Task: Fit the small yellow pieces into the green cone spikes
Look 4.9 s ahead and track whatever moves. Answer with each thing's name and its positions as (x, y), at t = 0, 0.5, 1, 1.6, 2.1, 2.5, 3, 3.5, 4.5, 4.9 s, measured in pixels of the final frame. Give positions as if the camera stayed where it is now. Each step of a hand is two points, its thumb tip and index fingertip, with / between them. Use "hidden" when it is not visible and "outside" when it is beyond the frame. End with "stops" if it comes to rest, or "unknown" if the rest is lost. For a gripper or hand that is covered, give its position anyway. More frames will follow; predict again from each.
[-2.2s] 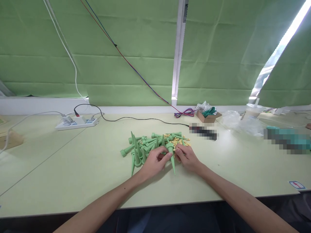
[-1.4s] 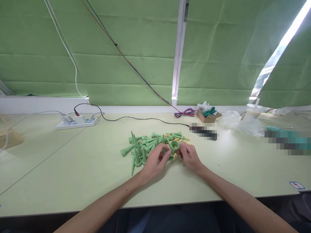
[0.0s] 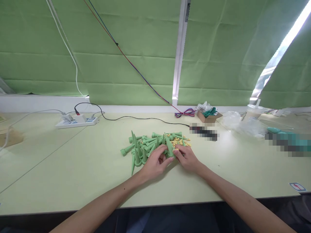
green cone spike: (170, 148) (172, 149) (169, 148) (171, 150) (173, 155) (171, 150) (171, 152) (169, 154) (166, 151) (167, 151)
left hand: (174, 157)/(168, 158) (173, 158)/(173, 154) (171, 152)/(171, 150) (170, 148)/(171, 160) (175, 158)/(170, 161) (173, 156)/(169, 155) (170, 147)/(172, 161) (170, 155)/(168, 162) (169, 154)/(168, 159) (169, 153)/(168, 157)
right hand: (173, 150)/(181, 158) (176, 146)/(181, 159) (175, 146)/(179, 157) (177, 147)/(179, 157) (176, 147)/(180, 159) (176, 146)/(180, 159) (177, 149)/(179, 158) (172, 153)/(178, 162) (170, 151)/(175, 159) (170, 150)/(176, 158)

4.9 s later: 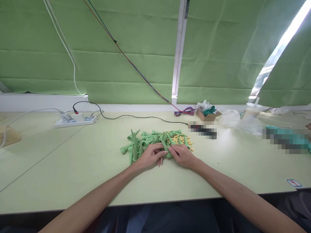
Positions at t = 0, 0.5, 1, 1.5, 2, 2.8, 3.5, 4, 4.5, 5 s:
left hand: (168, 151)/(167, 155) (170, 152)/(169, 159) (171, 154)/(169, 163) (170, 154)/(168, 163) (169, 151)/(165, 153) (168, 154)/(167, 153) (168, 155)/(165, 157) (168, 156)/(166, 158) (168, 156)/(167, 158) (165, 151)/(165, 154)
right hand: (170, 148)/(175, 156) (169, 156)/(177, 161) (167, 160)/(174, 164) (167, 161)/(174, 164) (173, 150)/(179, 154) (183, 139)/(180, 139) (182, 139)/(181, 140) (182, 140)/(181, 141) (182, 139)/(182, 142) (181, 135)/(180, 138)

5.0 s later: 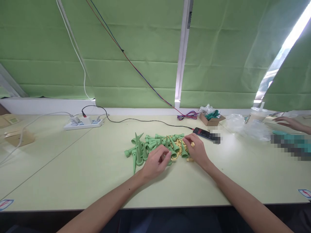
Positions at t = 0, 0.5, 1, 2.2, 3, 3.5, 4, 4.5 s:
small yellow piece: (184, 140) (177, 147) (174, 152) (174, 153) (173, 153) (180, 144) stops
left hand: (169, 154)/(169, 157) (168, 151)/(168, 151) (168, 152)/(169, 153) (169, 152)/(169, 157) (168, 152)/(169, 157) (169, 152)/(168, 147) (175, 158)/(167, 162) (178, 165)/(172, 169)
right hand: (185, 138)/(184, 141) (179, 147)/(177, 150) (177, 150)/(175, 154) (175, 153)/(173, 155) (175, 155)/(173, 154) (180, 145)/(179, 145) stops

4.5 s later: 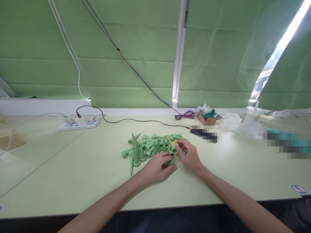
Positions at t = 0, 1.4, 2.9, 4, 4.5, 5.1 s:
small yellow piece: (176, 144) (176, 143) (170, 152) stops
green cone spike: (170, 162) (159, 147) (162, 148) stops
left hand: (175, 165)/(169, 170) (164, 145)/(163, 152) (168, 149)/(166, 153) stops
right hand: (176, 145)/(175, 145) (176, 145)/(175, 145) (173, 153)/(171, 152) stops

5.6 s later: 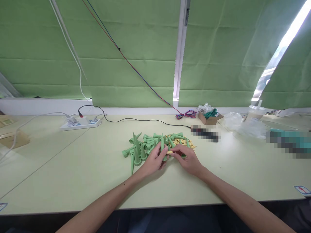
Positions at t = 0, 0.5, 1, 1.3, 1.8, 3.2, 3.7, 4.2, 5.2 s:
right hand: (172, 153)/(170, 153) (173, 153)/(171, 154) (172, 152)/(172, 156) (172, 153)/(174, 159) (173, 152)/(176, 161) (171, 153)/(175, 161) (172, 155)/(171, 154) (172, 153)/(175, 160) (171, 154)/(172, 158)

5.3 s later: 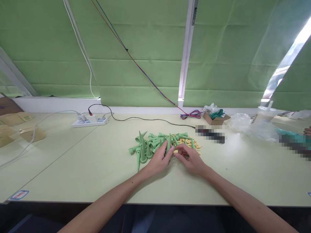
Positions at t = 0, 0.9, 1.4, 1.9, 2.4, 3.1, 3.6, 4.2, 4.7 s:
right hand: (176, 154)/(175, 152) (176, 154)/(175, 152) (176, 153)/(176, 156) (176, 155)/(175, 151) (176, 153)/(176, 154) (176, 154)/(175, 153) (177, 153)/(178, 159) (176, 154)/(176, 153) (177, 154)/(177, 158)

